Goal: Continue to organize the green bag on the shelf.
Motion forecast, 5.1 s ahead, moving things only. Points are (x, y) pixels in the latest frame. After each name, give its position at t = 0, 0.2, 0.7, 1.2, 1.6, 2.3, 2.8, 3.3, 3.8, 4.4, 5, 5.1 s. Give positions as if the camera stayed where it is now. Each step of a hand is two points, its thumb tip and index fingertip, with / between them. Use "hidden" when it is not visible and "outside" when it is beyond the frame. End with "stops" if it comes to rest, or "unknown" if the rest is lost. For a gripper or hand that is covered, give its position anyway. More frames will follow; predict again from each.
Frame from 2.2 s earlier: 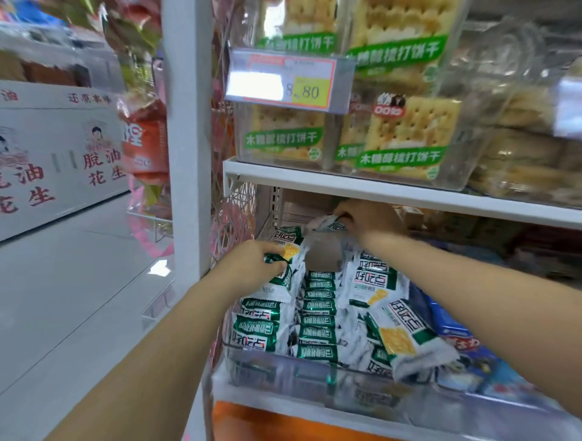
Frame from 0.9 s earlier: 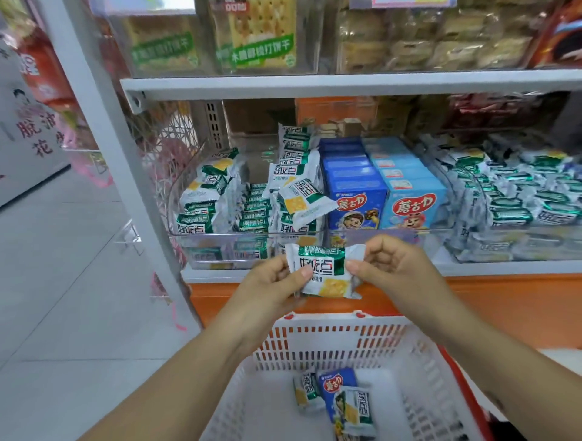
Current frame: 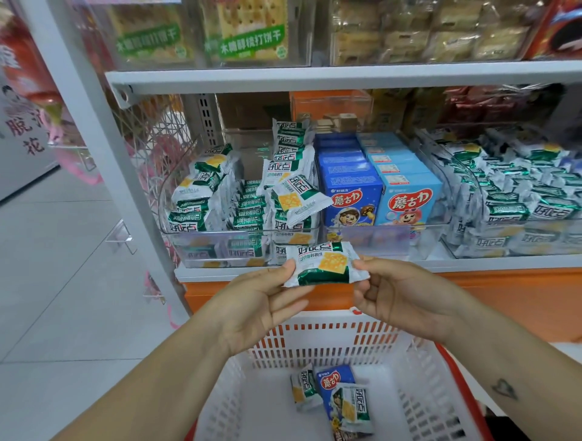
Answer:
green and white biscuit packet: (325, 264) (323, 263) (319, 273) (329, 268) (307, 261) (240, 204) (188, 210) (199, 220) (206, 220) (202, 170) (232, 138) (236, 143)
green and white biscuit packet: (298, 198) (298, 198) (298, 198) (298, 198) (298, 198) (295, 197) (293, 196) (278, 193) (235, 219) (227, 171) (244, 134) (249, 140)
left hand: (301, 267)/(305, 267) (297, 269)/(292, 274) (298, 265)/(298, 269) (303, 276)/(298, 270) (281, 249)/(278, 262) (220, 206)/(210, 188) (185, 203)/(190, 209) (192, 208)/(196, 210) (220, 210)/(232, 209) (188, 153)/(189, 143) (225, 159)/(224, 145) (225, 165)/(223, 149)
right hand: (350, 266)/(339, 262) (346, 269)/(341, 265) (339, 277)/(347, 277) (352, 271)/(360, 269) (331, 277)/(330, 257) (243, 215)/(242, 195) (284, 189)/(301, 163) (268, 198)/(272, 152) (223, 227)/(221, 185) (222, 188)/(216, 153) (238, 147)/(235, 119) (244, 152)/(241, 124)

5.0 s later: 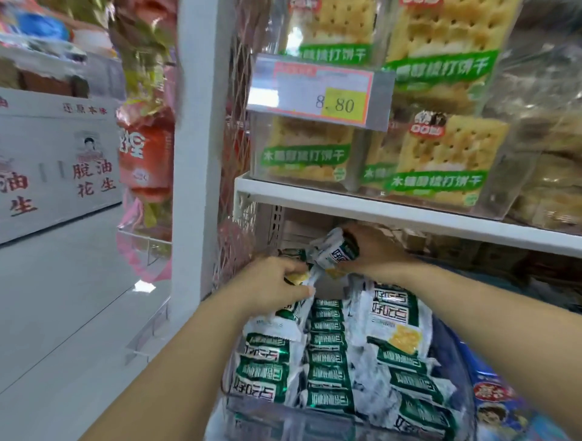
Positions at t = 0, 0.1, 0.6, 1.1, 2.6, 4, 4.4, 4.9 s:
green and white biscuit packet: (336, 252) (335, 257) (328, 281) (327, 286) (327, 289) hidden hidden hidden
green and white biscuit packet: (392, 318) (392, 318) (392, 318) (392, 318) (392, 318) (393, 315) (337, 257) (329, 275)
left hand: (317, 284)/(311, 260) (315, 290)/(308, 264) (308, 285)/(298, 259) (306, 284)/(297, 258) (308, 287)/(300, 264) (334, 299)/(335, 259) (292, 297)/(295, 270) (289, 293)/(289, 269)
right hand: (328, 266)/(327, 231) (328, 270)/(329, 235) (325, 296)/(320, 261) (326, 289)/(318, 268) (344, 275)/(332, 272) (376, 336)/(369, 278) (333, 270)/(336, 234) (321, 287)/(316, 249)

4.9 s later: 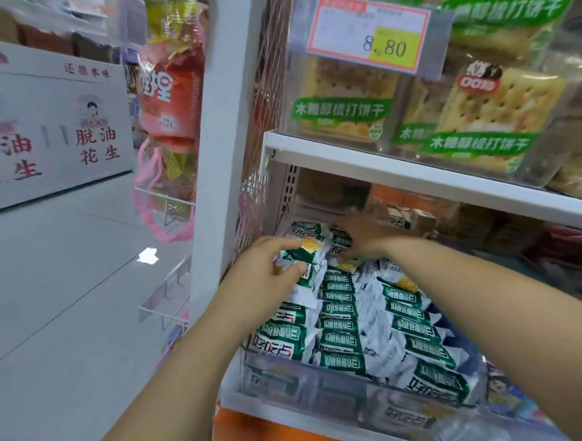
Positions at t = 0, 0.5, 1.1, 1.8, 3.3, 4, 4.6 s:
green and white biscuit packet: (343, 247) (343, 252) (344, 262) hidden hidden hidden hidden
green and white biscuit packet: (307, 239) (307, 239) (305, 239) (301, 237) (363, 276) (370, 251) (343, 268)
green and white biscuit packet: (302, 280) (302, 280) (302, 280) (302, 280) (342, 296) hidden hidden
left hand: (307, 260)/(306, 237) (306, 258)/(308, 237) (290, 258)/(300, 226) (294, 233)/(298, 203) (345, 239)/(357, 253) (322, 265)/(322, 223) (289, 269)/(303, 245)
right hand: (333, 259)/(329, 222) (342, 247)/(335, 234) (300, 247)/(306, 218) (330, 239)/(321, 245) (379, 289)/(373, 256) (368, 260)/(370, 217) (344, 268)/(336, 228)

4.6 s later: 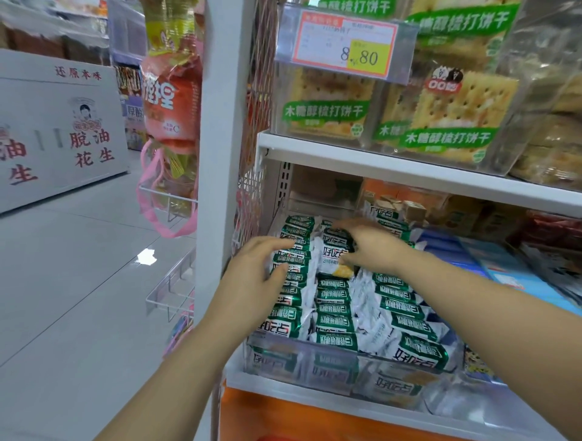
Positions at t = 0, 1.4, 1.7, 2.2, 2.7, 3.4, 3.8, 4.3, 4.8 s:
green and white biscuit packet: hidden (352, 241) (350, 270) (337, 286) (337, 286) (337, 286) (337, 286) hidden hidden
green and white biscuit packet: hidden hidden (385, 226) (385, 226) (383, 227) (383, 226) (364, 295) (341, 311) (339, 306)
right hand: (336, 257)/(328, 220) (344, 254)/(347, 219) (343, 282)/(339, 241) (338, 281)/(330, 253) (382, 237)/(384, 202) (371, 239)/(382, 227) (346, 308)/(342, 259) (341, 309)/(336, 260) (340, 301)/(342, 262)

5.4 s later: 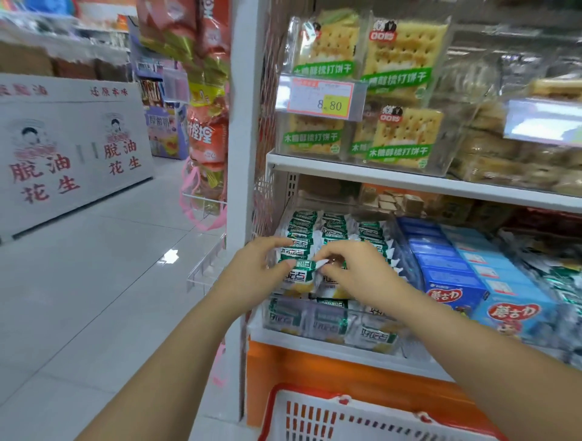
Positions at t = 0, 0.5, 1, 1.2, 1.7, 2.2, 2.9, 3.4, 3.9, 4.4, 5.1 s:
green and white biscuit packet: (298, 275) (405, 350) (429, 388) (436, 387) (442, 386) (438, 395) (440, 397) (428, 381) (339, 282) (335, 286) (332, 294)
green and white biscuit packet: hidden (290, 280) (290, 280) (290, 280) (290, 280) (290, 280) (290, 280) (290, 280) (290, 280) (290, 280) (303, 260)
left hand: (294, 256)/(296, 236) (396, 340)/(387, 328) (445, 375)/(413, 367) (429, 380)/(421, 379) (433, 402)/(420, 372) (441, 385)/(421, 381) (425, 379)/(416, 358) (410, 352)/(412, 352) (291, 294)/(283, 271) (279, 297)/(274, 268) (291, 270)/(279, 237)
right hand: (318, 262)/(310, 261) (442, 354)/(454, 355) (466, 404)/(458, 376) (469, 401)/(457, 385) (475, 394)/(470, 394) (470, 403)/(483, 430) (485, 382)/(476, 398) (435, 414)/(427, 371) (344, 281)/(343, 262) (322, 270)/(327, 255) (302, 266)/(303, 236)

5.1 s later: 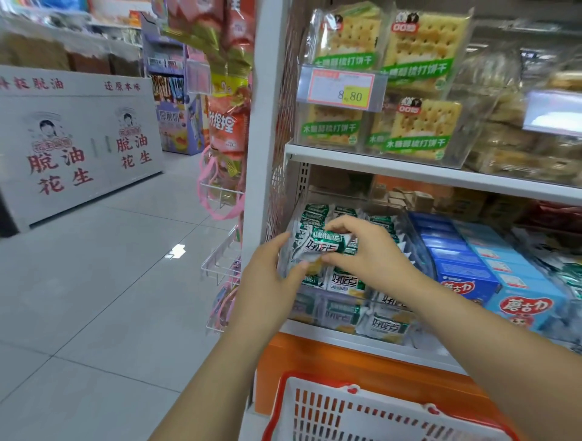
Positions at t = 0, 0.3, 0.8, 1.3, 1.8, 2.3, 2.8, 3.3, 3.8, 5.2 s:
green and white biscuit packet: (318, 248) (363, 273) (378, 290) (364, 297) (365, 301) (365, 291) (372, 300) (378, 294) (380, 295) (314, 237)
left hand: (308, 256)/(295, 225) (345, 268)/(345, 257) (352, 269)/(358, 263) (330, 270)/(342, 283) (338, 279)/(345, 293) (334, 260)/(354, 286) (364, 299)/(360, 269) (352, 279)/(356, 270) (353, 288)/(371, 286) (291, 262)/(284, 235)
right hand: (318, 253)/(318, 225) (363, 287)/(369, 253) (400, 286)/(403, 281) (390, 290)/(388, 310) (389, 294)/(389, 303) (408, 282)/(396, 297) (406, 286)/(397, 290) (413, 280)/(408, 294) (383, 312)/(390, 290) (314, 233)/(315, 214)

